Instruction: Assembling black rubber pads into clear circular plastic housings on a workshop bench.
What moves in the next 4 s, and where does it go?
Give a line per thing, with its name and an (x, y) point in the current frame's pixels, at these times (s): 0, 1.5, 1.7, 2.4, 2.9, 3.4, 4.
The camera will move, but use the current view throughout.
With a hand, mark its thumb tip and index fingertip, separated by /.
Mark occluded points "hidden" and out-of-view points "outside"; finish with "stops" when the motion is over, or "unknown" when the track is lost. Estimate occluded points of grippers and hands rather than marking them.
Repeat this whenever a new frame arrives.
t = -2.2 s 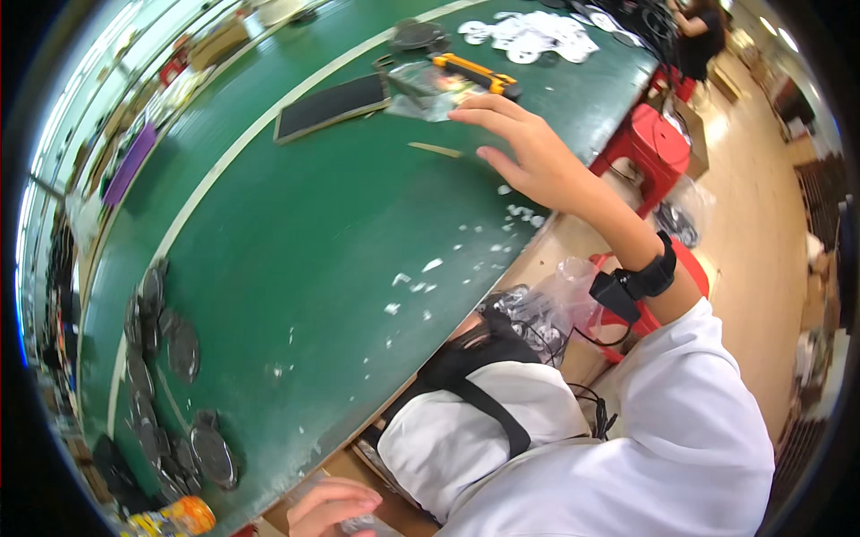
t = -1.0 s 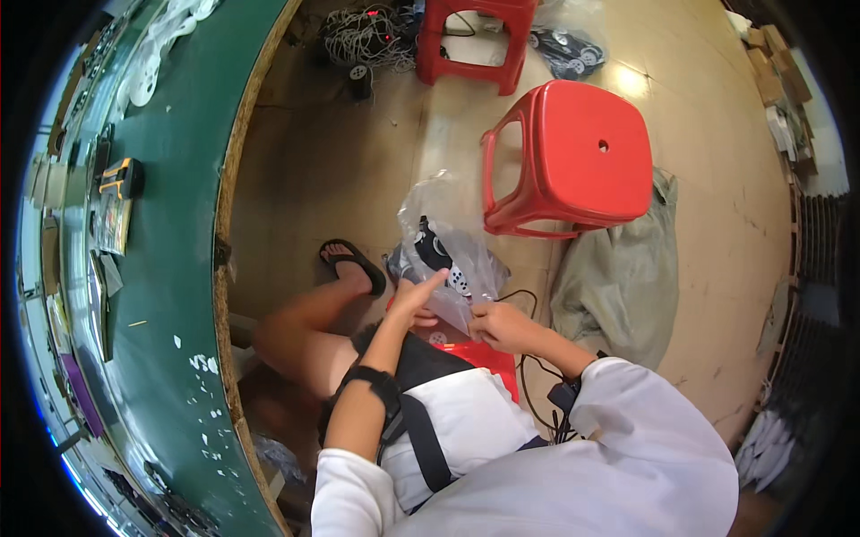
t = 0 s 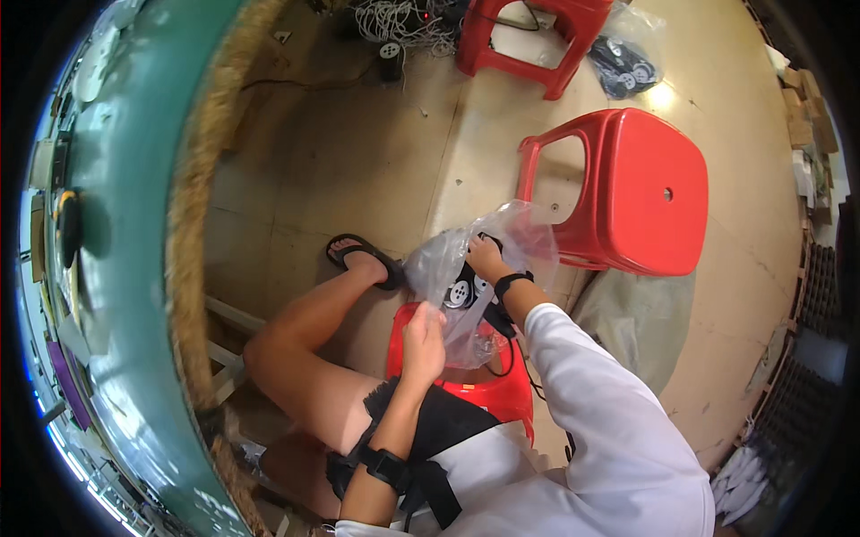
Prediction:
clear plastic bag of pads: (473, 279) hidden hidden outside (220, 534) (183, 498) (209, 523)

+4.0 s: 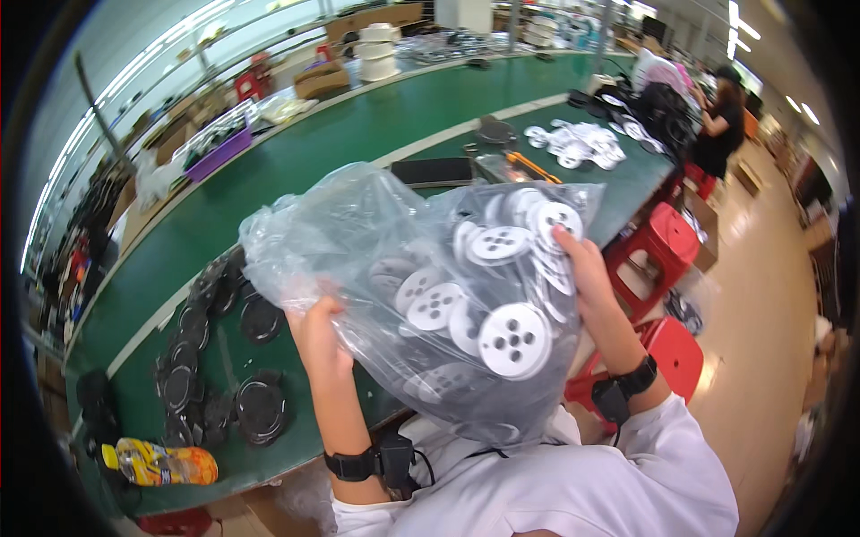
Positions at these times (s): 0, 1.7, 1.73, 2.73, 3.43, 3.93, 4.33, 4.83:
clear plastic bag of pads: (437, 295) (445, 327) (442, 323) (365, 265) (344, 225) (360, 265) (414, 310) (418, 321)
left hand: (329, 305)/(302, 272) (273, 475)/(303, 437) (266, 478)/(300, 434) (274, 281)/(248, 276) (244, 218)/(223, 215) (249, 318)/(271, 293) (315, 404)/(326, 378) (326, 486)/(327, 458)
right hand: (554, 226)/(544, 224) (637, 136)/(607, 132) (626, 131)/(598, 128) (428, 159)/(426, 155) (413, 118)/(411, 132) (462, 243)/(429, 172) (508, 298)/(483, 245) (568, 309)/(542, 303)

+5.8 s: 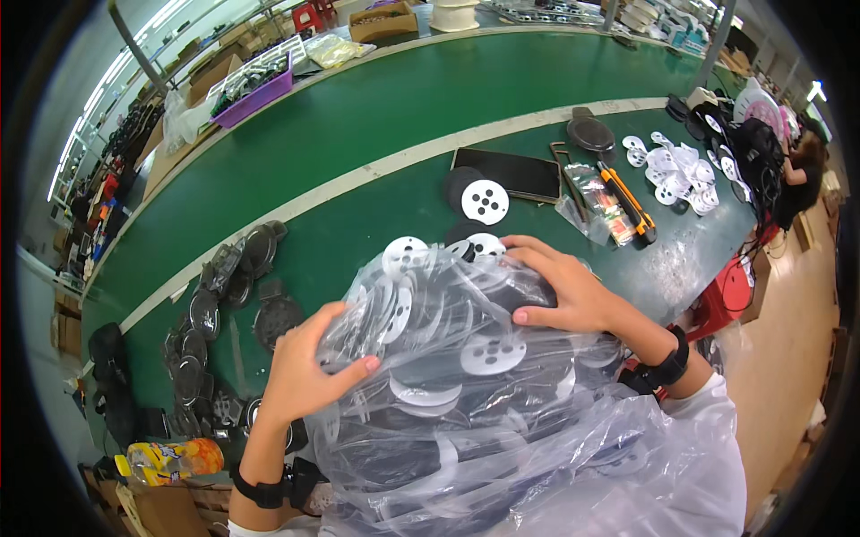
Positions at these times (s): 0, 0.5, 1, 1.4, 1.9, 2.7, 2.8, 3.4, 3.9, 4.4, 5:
clear plastic bag of pads: (470, 396) (500, 368) (514, 380) (457, 364) (457, 369) (433, 369) (439, 369) (440, 395) (460, 408) (456, 413) (479, 432)
black smartphone: (508, 175) (498, 171) (597, 163) (602, 172) stops
pile of black and white round pads: (443, 302) (464, 259) (464, 259) (464, 259) (436, 260) (384, 294) (399, 280) (402, 269) (420, 250) (404, 263) (414, 258)
left hand: (377, 365)/(352, 312) (356, 335)/(338, 282) (386, 449)/(414, 429) (314, 226)/(334, 218) (309, 301)/(293, 243) (351, 430)/(283, 379) (380, 450)/(298, 389) (329, 431)/(317, 400) (337, 459)/(347, 460) (386, 459)/(357, 429) (411, 490)/(395, 471)
right hand: (515, 316)/(508, 259) (517, 204)/(508, 150) (602, 191)/(623, 158) (415, 369)/(374, 348) (390, 421)/(342, 410) (427, 397)/(379, 378) (444, 354)/(401, 326) (421, 416)/(364, 396) (426, 363)/(379, 334) (429, 362)/(384, 344) (450, 404)/(435, 358)

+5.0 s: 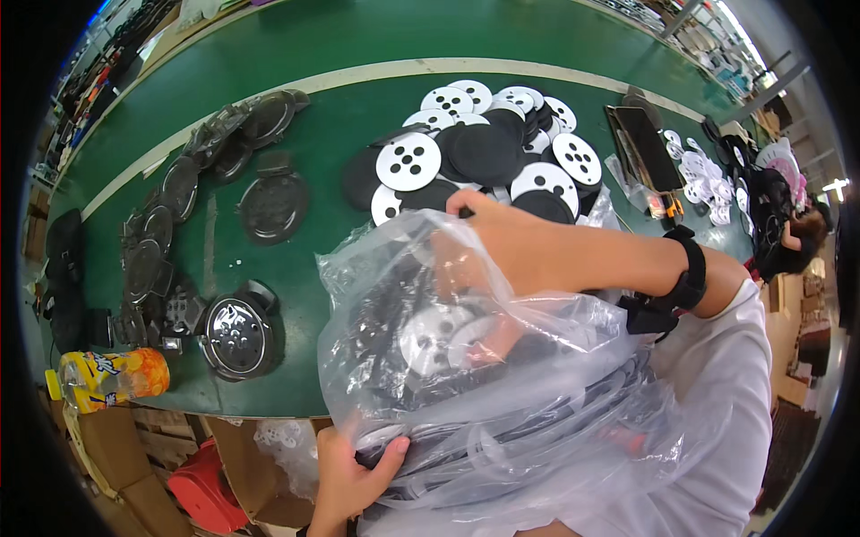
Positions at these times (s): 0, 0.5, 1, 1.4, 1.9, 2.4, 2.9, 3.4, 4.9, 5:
clear plastic bag of pads: (490, 376) (483, 380) (487, 379) (475, 375) (476, 355) (485, 330) (502, 332) (506, 352) (533, 302) (536, 301)
pile of black and white round pads: (477, 154) (456, 164) (474, 176) (490, 161) (505, 153) stops
left hand: (408, 439)/(388, 413) (407, 460)/(396, 439) (367, 446)/(343, 419) (350, 417)/(324, 385) (348, 426)/(310, 402) (357, 435)/(323, 411) (449, 435)/(436, 406) (403, 442)/(387, 407) (304, 356)/(310, 275) (292, 359)/(302, 278)
right hand: (472, 336)/(463, 278) (462, 292)/(428, 230) (584, 351)/(521, 317) (536, 306)/(488, 286) (632, 258)/(622, 199) (611, 381)/(632, 331) (592, 408)/(584, 337) (624, 407)/(604, 357) (695, 309)/(656, 260) (702, 312)/(661, 262)

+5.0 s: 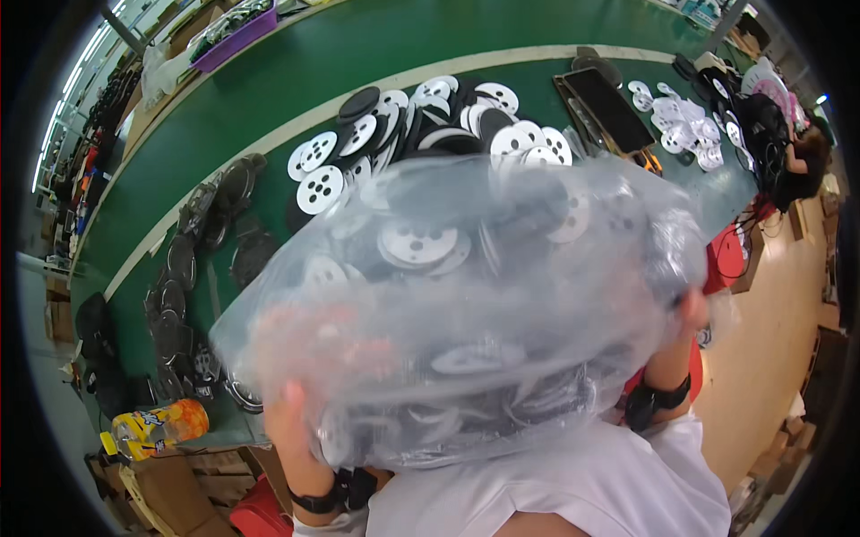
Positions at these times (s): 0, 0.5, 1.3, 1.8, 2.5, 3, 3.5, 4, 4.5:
clear plastic bag of pads: (464, 315) (444, 300) (450, 357) (479, 374) (500, 292) (630, 354) (673, 353) (569, 339) (587, 352)
pile of black and white round pads: (423, 145) (423, 145) (423, 145) (423, 145) (423, 145) (423, 145) (423, 145) (423, 145) (443, 220)
left hand: (273, 391)/(282, 324) (229, 401)/(250, 341) (233, 428)/(223, 363) (324, 402)/(262, 323) (327, 314)/(260, 241) (587, 444)/(620, 402) (623, 393)/(651, 354) (337, 346)/(282, 293) (400, 331)/(326, 255)
right hand: (677, 287)/(626, 237) (688, 266)/(637, 220) (725, 267)/(699, 236) (686, 288)/(657, 301) (656, 158)/(626, 143) (751, 345)/(749, 299) (704, 341)/(713, 328) (571, 357)/(572, 354) (580, 370)/(583, 368)

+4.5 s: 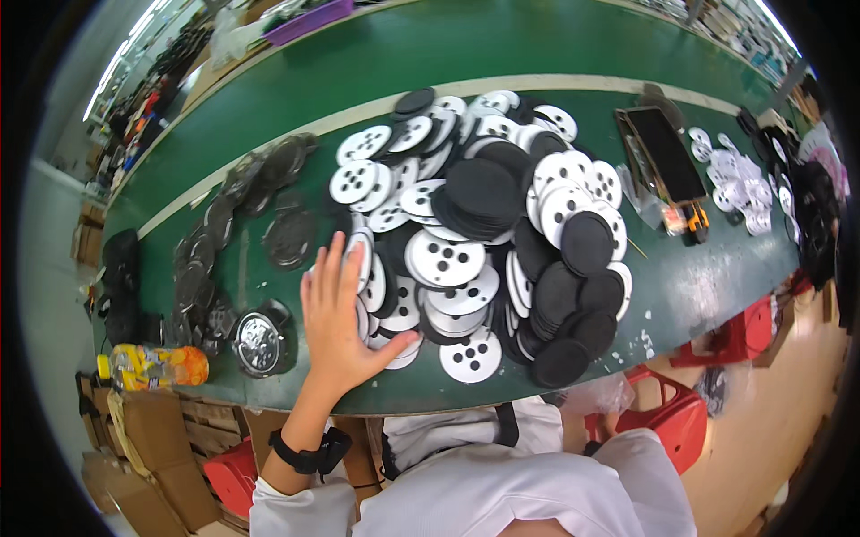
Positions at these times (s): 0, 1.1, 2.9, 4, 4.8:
pile of black and white round pads: (477, 235) (485, 235) (415, 223) stops
wooden toothpick: (637, 247) (637, 247) hidden (395, 167) (365, 161)
round black pad with white backing: hidden hidden (317, 199) (327, 199) (352, 199)
left hand: (413, 334)/(357, 245) (455, 150)/(449, 110) (304, 299)/(276, 251) (328, 201)/(318, 174) (350, 199)/(358, 185)
right hand: (587, 413)/(590, 411) (532, 352)/(513, 300) (492, 86)/(489, 105) (418, 165)/(397, 164) (401, 159)/(384, 162)

